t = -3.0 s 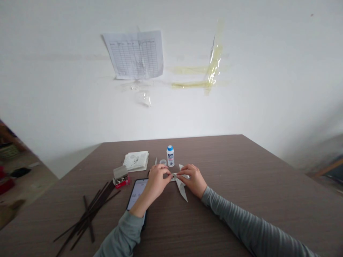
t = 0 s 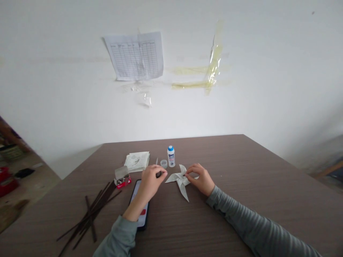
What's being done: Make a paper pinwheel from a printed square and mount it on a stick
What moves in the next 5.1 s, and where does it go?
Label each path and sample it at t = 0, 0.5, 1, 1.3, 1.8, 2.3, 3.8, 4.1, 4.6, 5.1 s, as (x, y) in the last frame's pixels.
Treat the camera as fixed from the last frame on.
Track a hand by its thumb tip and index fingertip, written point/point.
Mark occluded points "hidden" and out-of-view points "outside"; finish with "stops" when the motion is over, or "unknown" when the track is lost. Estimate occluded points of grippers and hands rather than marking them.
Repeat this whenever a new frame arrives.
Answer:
left hand: (167, 174)/(170, 176) (176, 181)/(179, 182) (175, 181)/(180, 186) (175, 180)/(180, 182) (177, 180)/(181, 180) (177, 180)/(180, 180) (177, 177)/(177, 175) (177, 178)/(178, 177) (179, 179)/(180, 178) (180, 182)/(181, 180)
right hand: (184, 175)/(184, 177) (181, 179)/(181, 181) (178, 180)/(181, 183) (179, 180)/(180, 181) (179, 178)/(181, 180) (182, 179)/(183, 180) (186, 180)/(186, 182) stops

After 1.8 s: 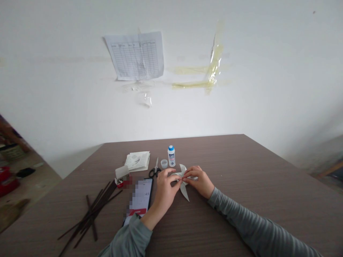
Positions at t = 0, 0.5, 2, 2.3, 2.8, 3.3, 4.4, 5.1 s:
left hand: (177, 180)/(181, 180) (177, 179)/(181, 180) (177, 177)/(178, 175) (178, 178)/(179, 177) (179, 179)/(180, 178) (180, 182)/(181, 180) (185, 179)/(184, 180) (183, 182)/(184, 181)
right hand: (180, 178)/(181, 180) (183, 179)/(184, 180) (187, 180)/(187, 182) (187, 181)/(186, 182) (186, 181)/(186, 183) (185, 181)/(185, 183) (187, 181)/(186, 174) (186, 181)/(185, 175)

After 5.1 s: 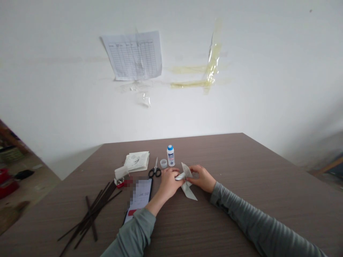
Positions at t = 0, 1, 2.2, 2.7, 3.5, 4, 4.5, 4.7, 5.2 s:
left hand: (181, 181)/(183, 180) (182, 181)/(183, 181) (181, 180)/(182, 178) (182, 180)/(182, 178) (179, 178)/(180, 179) (177, 180)/(179, 180) (149, 183)/(153, 182) (129, 185)/(134, 184) (106, 195)/(111, 200)
right hand: (185, 180)/(184, 174) (186, 179)/(185, 178) (188, 179)/(186, 179) (186, 179)/(188, 178) (189, 180)/(187, 177) (191, 179)/(186, 174) (189, 174)/(187, 172) stops

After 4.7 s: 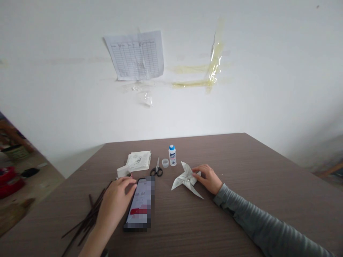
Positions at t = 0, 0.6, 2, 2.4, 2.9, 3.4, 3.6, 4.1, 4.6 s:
white paper pinwheel: (187, 179) (187, 179) (187, 179) (186, 179) (187, 179) (192, 175) stops
thin dark brown stick: (93, 213) (95, 212) (162, 182) (164, 183) (165, 183) (168, 173) (169, 171) (170, 174) (175, 176)
left hand: (132, 184)/(136, 183) (109, 194)/(114, 198) (167, 175)/(169, 179) (167, 181)/(169, 181) (164, 180)/(168, 184) (164, 175)/(171, 174) (166, 173)/(173, 171) (171, 171)/(177, 171) (175, 175)/(181, 175)
right hand: (192, 174)/(190, 173) (193, 174)/(190, 173) (192, 175)/(189, 174) (189, 175)/(187, 171) (188, 180)/(187, 178) unknown

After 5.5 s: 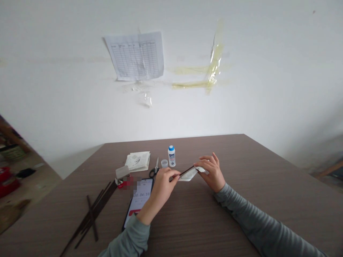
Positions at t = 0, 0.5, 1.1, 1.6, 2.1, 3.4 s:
white paper pinwheel: (193, 173) (193, 173) (194, 173) (193, 182) stops
thin dark brown stick: (176, 177) (176, 177) (176, 178) (177, 184) stops
left hand: (176, 177)/(182, 176) (176, 175)/(181, 175) (176, 177)/(180, 179) (176, 184)/(181, 186) (177, 185)/(181, 189) (178, 186)/(181, 186)
right hand: (198, 167)/(192, 166) (196, 167)/(190, 166) (194, 169)/(195, 170) (196, 181)/(195, 181) (196, 184)/(194, 182) (196, 184)/(194, 182)

